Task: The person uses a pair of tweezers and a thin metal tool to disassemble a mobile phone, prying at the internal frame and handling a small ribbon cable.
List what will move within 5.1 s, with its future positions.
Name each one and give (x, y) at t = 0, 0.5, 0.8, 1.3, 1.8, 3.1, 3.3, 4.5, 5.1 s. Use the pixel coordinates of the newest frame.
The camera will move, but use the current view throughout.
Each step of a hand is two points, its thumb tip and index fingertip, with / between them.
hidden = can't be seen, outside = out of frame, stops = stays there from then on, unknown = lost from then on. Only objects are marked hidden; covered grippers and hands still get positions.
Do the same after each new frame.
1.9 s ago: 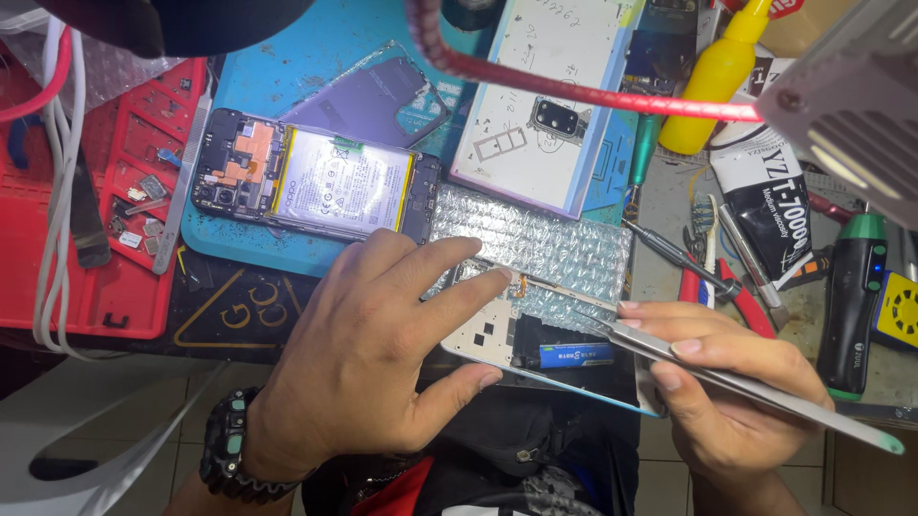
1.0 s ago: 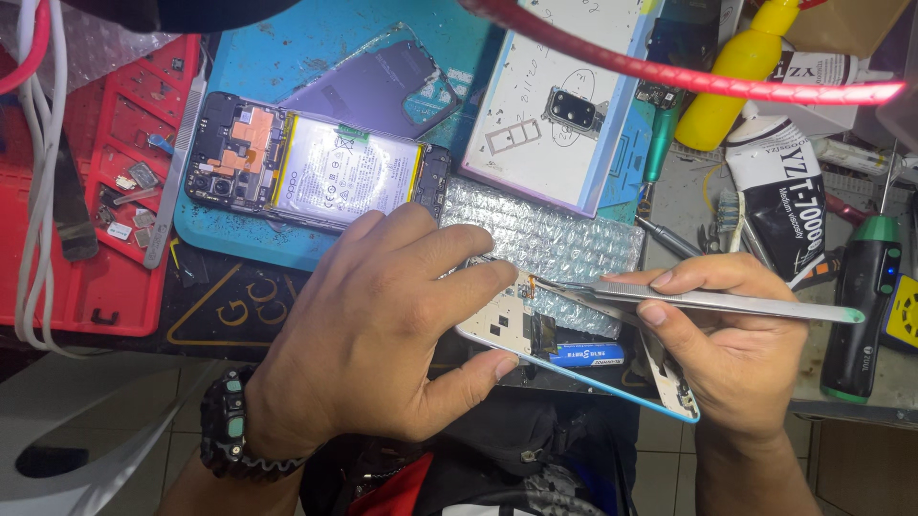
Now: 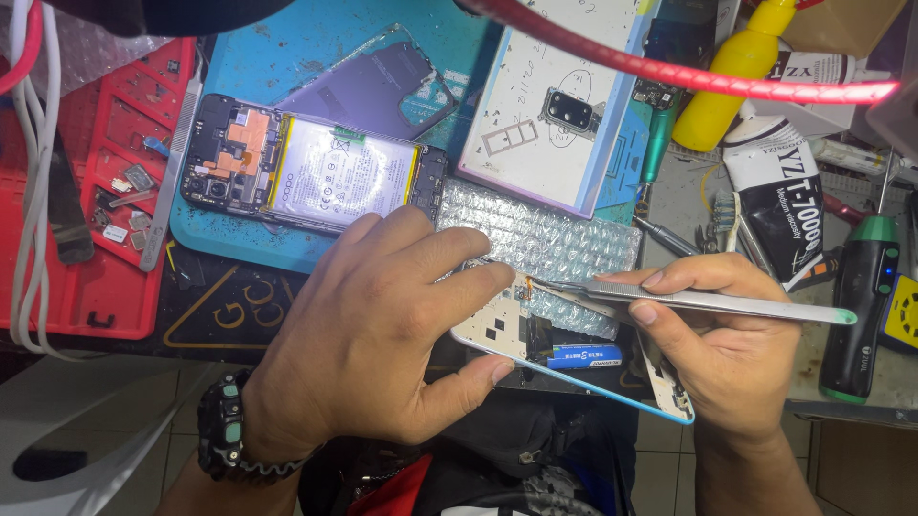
blue-edged phone frame: (564, 334) (564, 335) (565, 335) (559, 340) (548, 338) stops
left hand: (499, 379)/(503, 275) (499, 381)/(503, 277) (497, 380)/(503, 279) (492, 385)/(503, 279) (486, 389)/(521, 291) stops

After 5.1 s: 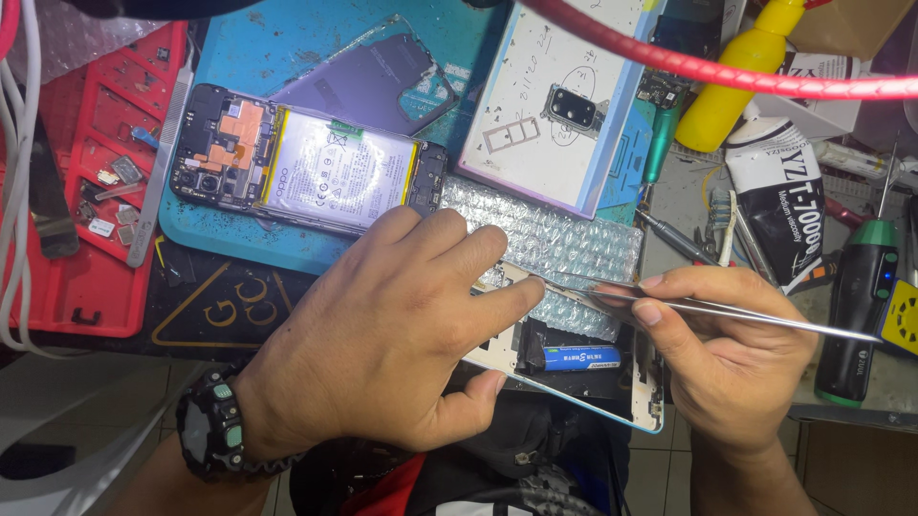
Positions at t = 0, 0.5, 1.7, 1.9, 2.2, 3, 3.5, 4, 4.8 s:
metal tweezers: (717, 310) (715, 302) (719, 309) (722, 314) (723, 313) (786, 330) (836, 422) (808, 436) (808, 492)
blue-edged phone frame: (552, 338) (551, 337) (550, 339) (549, 339) (549, 339) (556, 334) (567, 285) (583, 275) (583, 275)
blue-labeled syringe tube: (578, 357) (578, 357) (578, 357) (578, 357) (578, 357) (578, 357) (578, 357) (590, 362) (553, 393)
left hand: (489, 386)/(530, 292) (488, 384)/(529, 292) (488, 384)/(528, 292) (489, 384)/(529, 293) (487, 383)/(528, 292) (486, 386)/(534, 287) (515, 369)/(535, 280) (550, 387)/(571, 346) (515, 390)/(524, 374)
right hand: (646, 301)/(658, 294) (642, 297)/(656, 287) (641, 301)/(656, 292) (641, 301)/(657, 294) (644, 302)/(662, 294) (743, 322)/(768, 310) (821, 410)/(825, 400) (771, 413)/(796, 396) (774, 474)/(804, 446)

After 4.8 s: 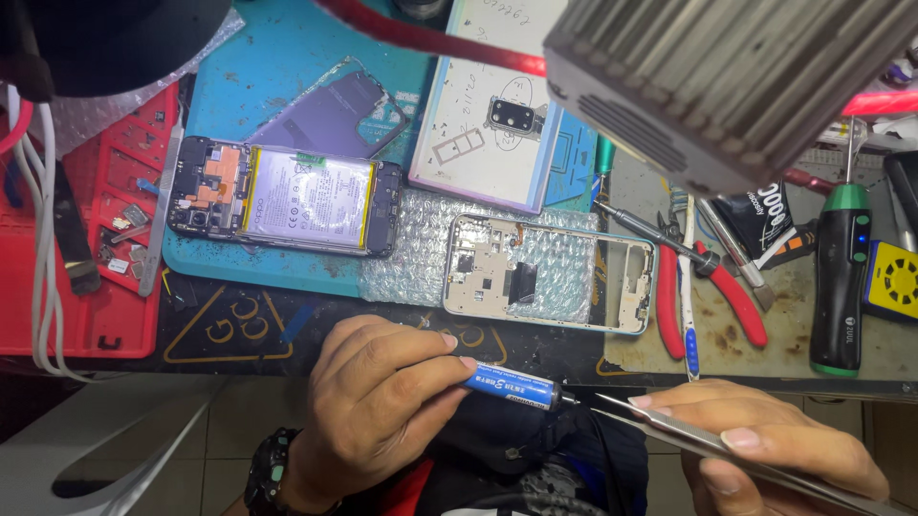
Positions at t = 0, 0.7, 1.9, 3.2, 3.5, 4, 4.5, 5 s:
metal tweezers: (746, 460) (735, 453) (724, 443) (724, 445) (741, 449) (748, 445) (735, 407) (713, 386)
blue-labeled syringe tube: (509, 386) (508, 383) (511, 381) (510, 381) (508, 382) (519, 368) stops
left hand: (468, 384)/(463, 365) (468, 384)/(461, 364) (472, 383)/(467, 364) (472, 390)/(462, 364) (471, 393)/(463, 364) (480, 382)/(484, 353) (466, 351)/(450, 272) (471, 341)/(458, 254)
right hand: (715, 446)/(738, 414) (687, 442)/(710, 413) (669, 430)/(697, 406) (675, 435)/(700, 415) (699, 441)/(732, 414) (712, 431)/(739, 402) (714, 411)/(713, 372) (686, 387)/(692, 355)

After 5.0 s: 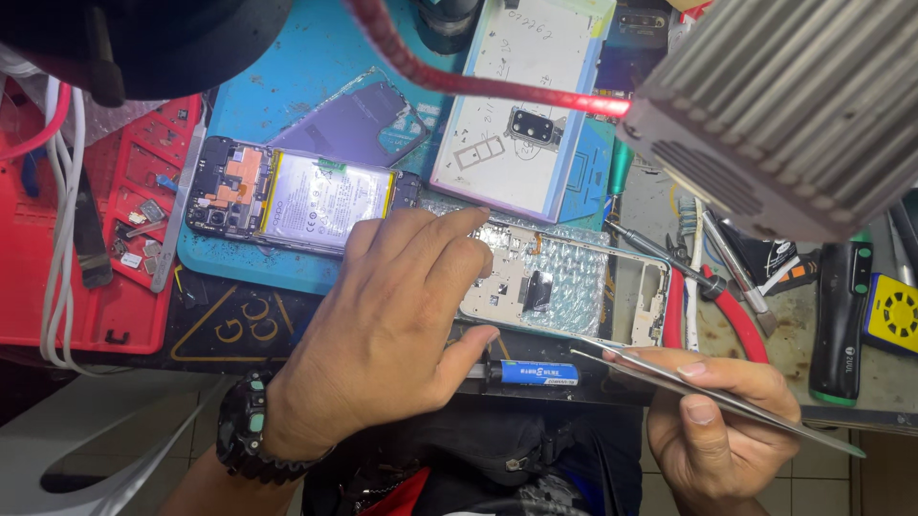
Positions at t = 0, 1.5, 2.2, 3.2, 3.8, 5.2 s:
metal tweezers: (721, 398) (682, 375) stops
blue-edged phone frame: (562, 284) (583, 285) stops
left hand: (491, 344)/(486, 260) (483, 317)/(513, 282) stops
right hand: (695, 398)/(702, 368) (649, 365)/(655, 355) (640, 364)/(648, 353) (640, 360)/(648, 345) (641, 364)/(649, 352) (641, 369)/(647, 357)

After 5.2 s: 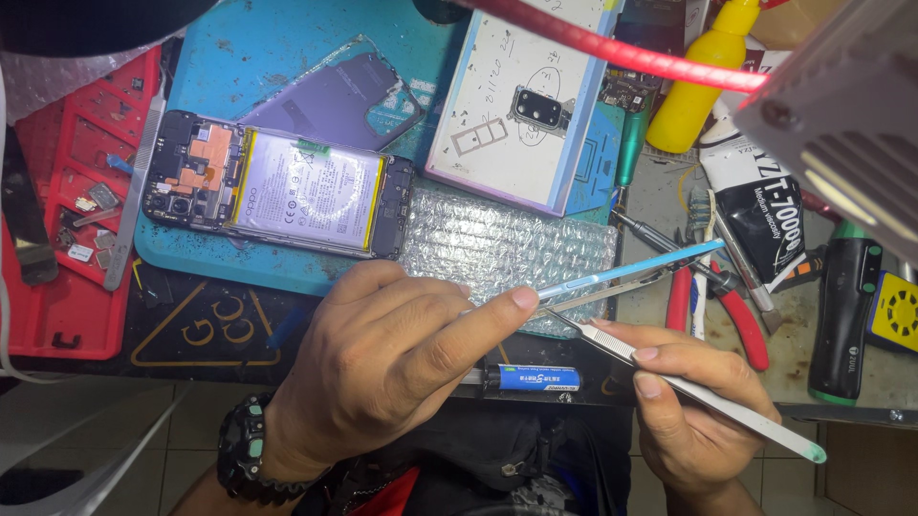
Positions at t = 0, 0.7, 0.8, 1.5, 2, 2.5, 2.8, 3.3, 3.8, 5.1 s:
metal tweezers: (683, 381) (671, 384) (672, 384) (670, 381) (680, 379) (694, 375) (682, 361) (675, 355) (675, 344) (674, 344)
right hand: (645, 371)/(652, 358) (636, 378)/(639, 356) (636, 377)/(638, 356) (635, 377)/(639, 354) (643, 376)/(644, 359) (670, 383)/(675, 364) (646, 366)/(661, 354) (647, 354)/(659, 343) (631, 339)/(652, 327) (630, 340)/(650, 334)

